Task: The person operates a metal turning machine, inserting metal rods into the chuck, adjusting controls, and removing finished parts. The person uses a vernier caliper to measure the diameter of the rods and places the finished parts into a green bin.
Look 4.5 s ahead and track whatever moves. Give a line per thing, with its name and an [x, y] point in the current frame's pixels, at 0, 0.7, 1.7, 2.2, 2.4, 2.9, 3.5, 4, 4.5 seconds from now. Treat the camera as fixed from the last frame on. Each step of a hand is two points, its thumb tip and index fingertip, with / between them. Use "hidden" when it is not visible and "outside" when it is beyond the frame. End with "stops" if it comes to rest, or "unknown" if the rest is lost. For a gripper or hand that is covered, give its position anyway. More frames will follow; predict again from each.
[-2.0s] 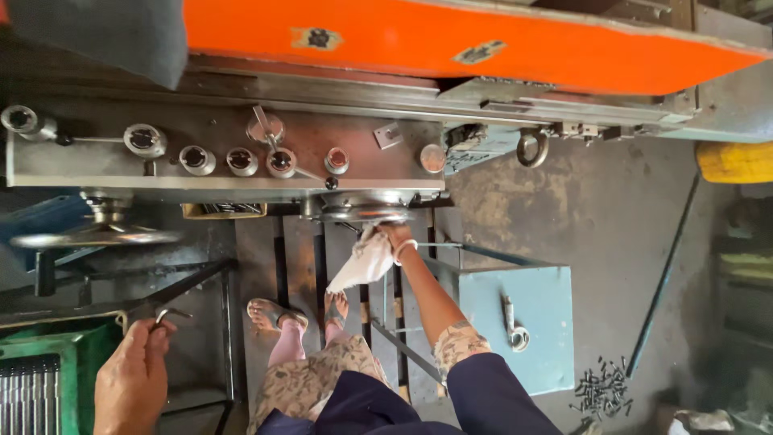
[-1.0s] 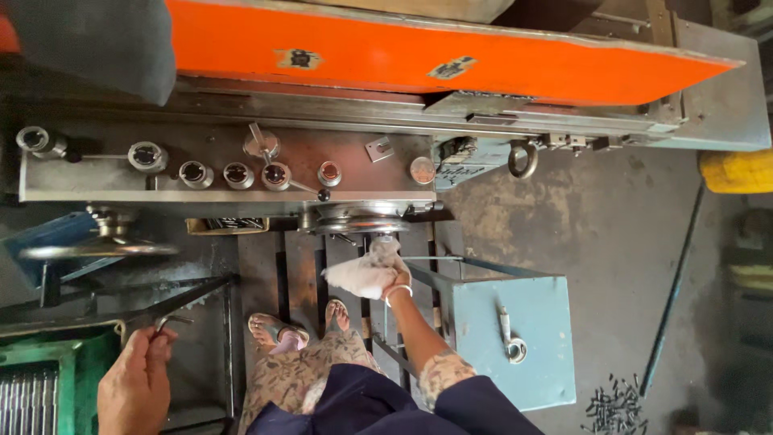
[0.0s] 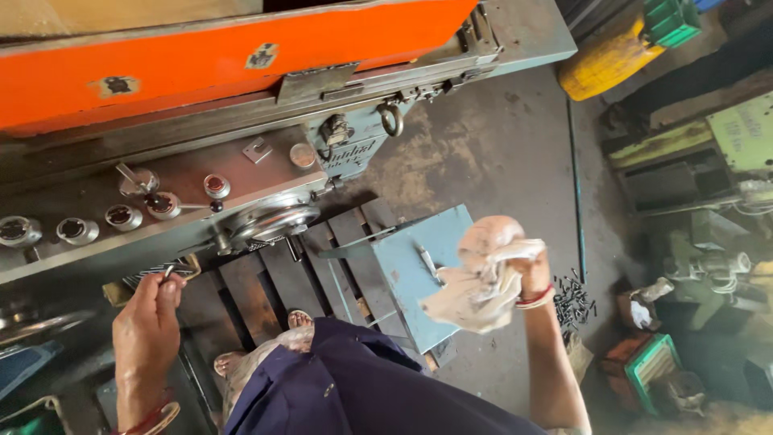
white cloth rag: [481, 280] [435, 278] hidden hidden hidden hidden [428, 246] [438, 232] [447, 218]
L-shaped hex key: [173, 269] [105, 309] outside outside outside [63, 243] [224, 162] stops
left hand: [169, 283]/[174, 278] [118, 317]/[118, 310] outside outside outside/[6, 385] outside outside [90, 365]/[84, 355] [357, 222]/[355, 221]
right hand: [524, 246]/[503, 251] [429, 243]/[436, 224] outside outside outside [55, 241]/[60, 238] [270, 156]/[266, 131] [400, 198]/[408, 186] [421, 193]/[429, 181]

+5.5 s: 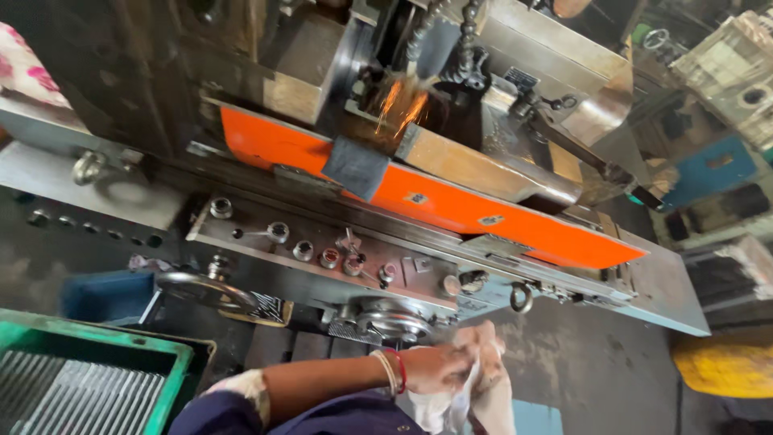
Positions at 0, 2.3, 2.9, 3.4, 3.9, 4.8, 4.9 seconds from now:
white cloth rag: [461, 384] outside stops
long black-handled tailstock lever: [586, 155] [586, 155] [586, 155] [586, 155] [586, 155] [590, 178] [591, 180]

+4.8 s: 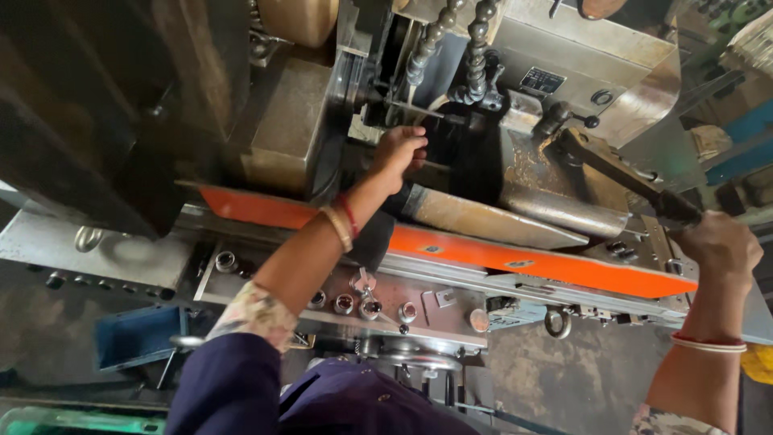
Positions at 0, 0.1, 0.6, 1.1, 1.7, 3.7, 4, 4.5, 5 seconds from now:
silver micrometer gauge: hidden hidden hidden hidden hidden outside outside [503, 402] [514, 422]
steel rod with clamped drive dog: [411, 108] [416, 110] [426, 118] [425, 120] [417, 122] hidden [314, 331] [433, 375] [460, 425]
long black-handled tailstock lever: [634, 181] [635, 183] [633, 190] [636, 191] [624, 194] hidden hidden hidden hidden
left hand: [427, 136]/[426, 129] [436, 121]/[435, 112] [422, 91]/[422, 98] [410, 101]/[416, 101] [401, 98]/[408, 103] [233, 301]/[209, 312] [309, 304]/[291, 309] [421, 342]/[410, 346] [442, 381]/[434, 375]
right hand: [665, 228]/[701, 230] [667, 233]/[702, 231] [675, 245]/[708, 247] [678, 254]/[716, 254] [658, 257]/[699, 273] outside outside [510, 379]/[502, 379] [541, 391]/[516, 375]

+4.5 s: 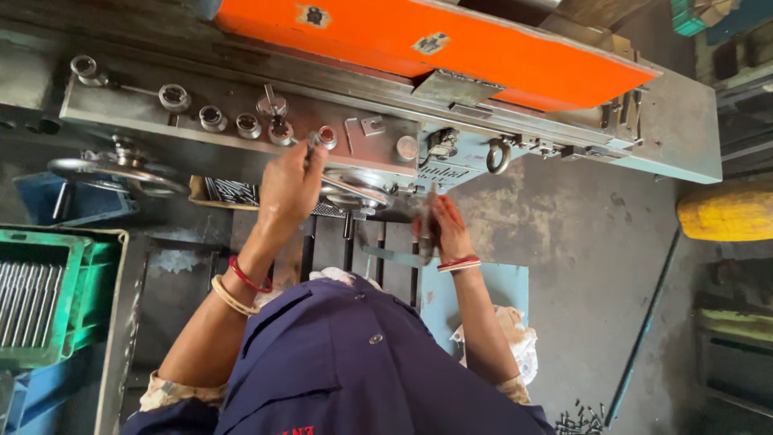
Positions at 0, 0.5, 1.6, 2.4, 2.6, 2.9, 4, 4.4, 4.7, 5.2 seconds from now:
silver micrometer gauge: [428, 226] [419, 224] [377, 224] [382, 236] [381, 237] [379, 237] [354, 231] [351, 228] stops
steel rod with clamped drive dog: [338, 185] [355, 220] [322, 251] [328, 266] [325, 267] [323, 267] [342, 269] stops
left hand: [322, 149]/[315, 158] [334, 178]/[332, 178] [293, 216]/[280, 208] [296, 229]/[288, 229] [295, 231]/[289, 231] [290, 230]/[286, 230] [305, 230]/[301, 227] [301, 228]/[301, 227] [296, 223]/[300, 226] [301, 225]/[296, 218]
right hand: [436, 204]/[429, 206] [446, 192]/[425, 180] [398, 186]/[367, 179] [399, 195]/[375, 198] [405, 196]/[373, 197] [397, 197]/[370, 197] [376, 193]/[342, 186] [378, 188]/[346, 191] stops

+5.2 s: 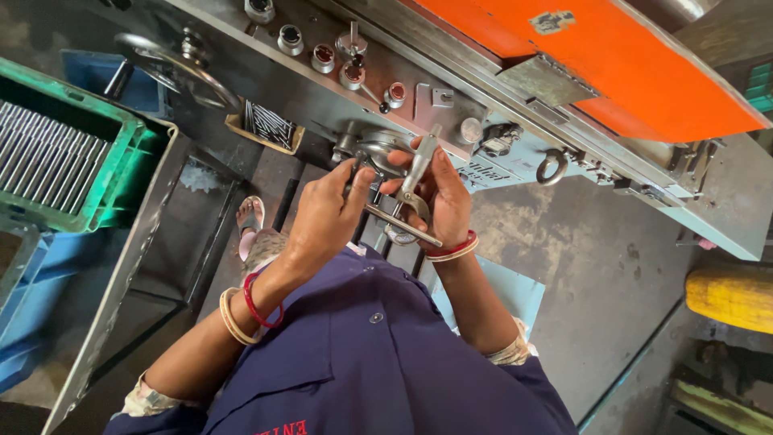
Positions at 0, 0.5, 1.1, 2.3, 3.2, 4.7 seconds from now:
silver micrometer gauge: [411, 186] [409, 190] [399, 200] [389, 196] [401, 201] [404, 201]
steel rod with clamped drive dog: [394, 221] [395, 227] [387, 238] [390, 242] [402, 248] [405, 246]
left hand: [370, 169]/[361, 162] [373, 178]/[362, 169] [358, 184]/[352, 189] [357, 189]/[356, 188] [375, 197]/[370, 192] [379, 192]/[373, 189]
right hand: [449, 152]/[417, 144] [447, 157]/[414, 146] [437, 165]/[407, 158] [430, 163]/[400, 155] [445, 172]/[413, 160] [447, 172]/[416, 162]

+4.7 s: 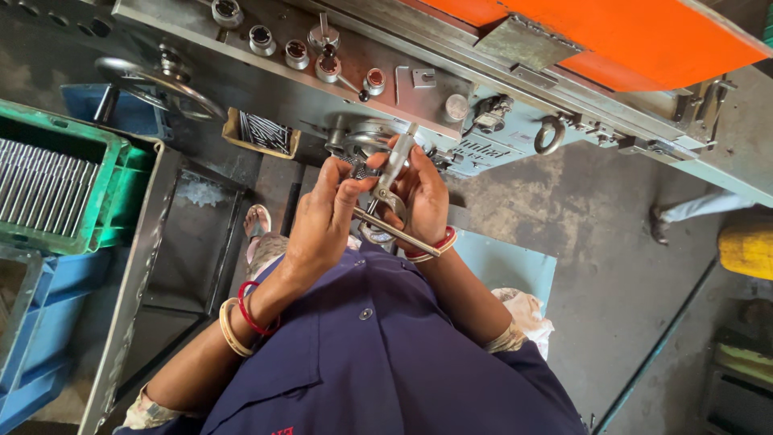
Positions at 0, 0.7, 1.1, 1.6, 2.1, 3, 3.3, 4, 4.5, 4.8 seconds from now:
L-shaped hex key: [397, 81] [397, 81] [397, 81] [397, 81] [397, 81] [397, 81] hidden hidden hidden [295, 3]
silver micrometer gauge: [386, 184] [462, 251] [475, 269] hidden hidden hidden hidden hidden hidden hidden
steel rod with clamped drive dog: [389, 228] [261, 162] [260, 150] [199, 174] [186, 169] [136, 115] [71, 121] [1, 131] outside outside
chrome feed handwheel: [371, 140] [371, 140] [371, 140] [386, 144] stops
left hand: [354, 177]/[351, 175] [197, 129]/[217, 139] [199, 120]/[216, 134] [127, 153]/[148, 164] [123, 139]/[137, 154] [118, 115]/[96, 123] [59, 120]/[30, 120] outside outside outside
right hand: [426, 148]/[393, 142] [464, 217]/[470, 215] [467, 267]/[479, 262] [402, 180]/[410, 188] [382, 164]/[388, 168] [409, 122]/[416, 128] [401, 74]/[421, 82] [401, 78]/[421, 83] [369, 42]/[373, 46] [310, 22]/[306, 19]

